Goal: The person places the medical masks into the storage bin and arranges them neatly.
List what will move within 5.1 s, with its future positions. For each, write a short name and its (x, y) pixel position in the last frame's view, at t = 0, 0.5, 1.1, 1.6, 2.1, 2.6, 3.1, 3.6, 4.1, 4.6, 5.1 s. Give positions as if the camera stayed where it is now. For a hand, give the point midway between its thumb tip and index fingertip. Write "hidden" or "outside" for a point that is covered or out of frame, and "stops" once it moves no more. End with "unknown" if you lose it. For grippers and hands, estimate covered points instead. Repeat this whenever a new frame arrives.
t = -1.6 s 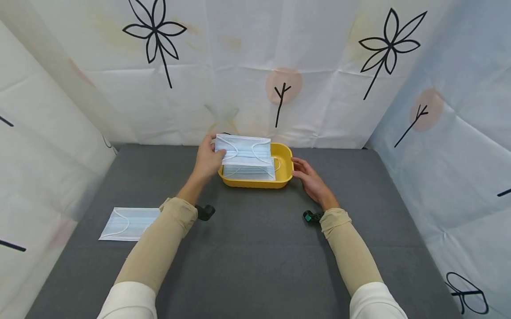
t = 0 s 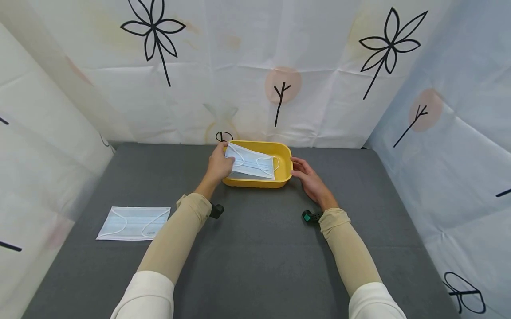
left hand: (229, 149) (230, 149) (232, 148) (235, 150) (235, 157) (216, 161) (196, 165) (169, 170) (141, 176) (119, 189) (110, 197)

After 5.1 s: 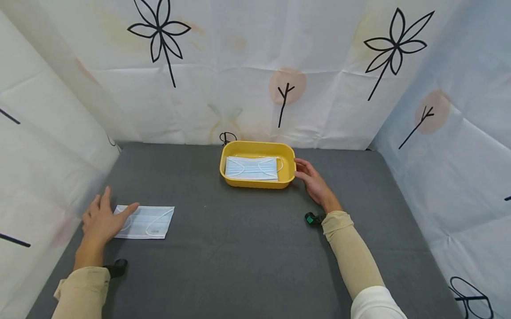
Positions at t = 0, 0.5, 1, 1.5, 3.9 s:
left hand: (116, 196) (107, 202) (106, 207) (108, 210) unknown

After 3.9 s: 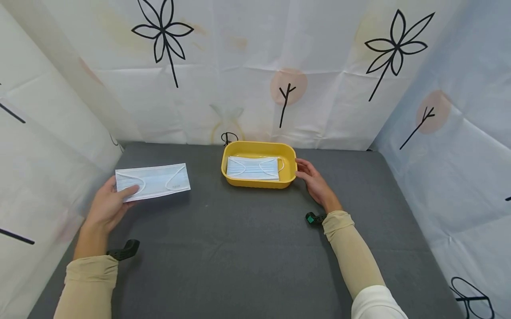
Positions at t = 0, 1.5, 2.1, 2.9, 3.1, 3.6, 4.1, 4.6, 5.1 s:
light blue medical mask: hidden (211, 158) (229, 155) (249, 153) (252, 153) (256, 157) (255, 160) stops

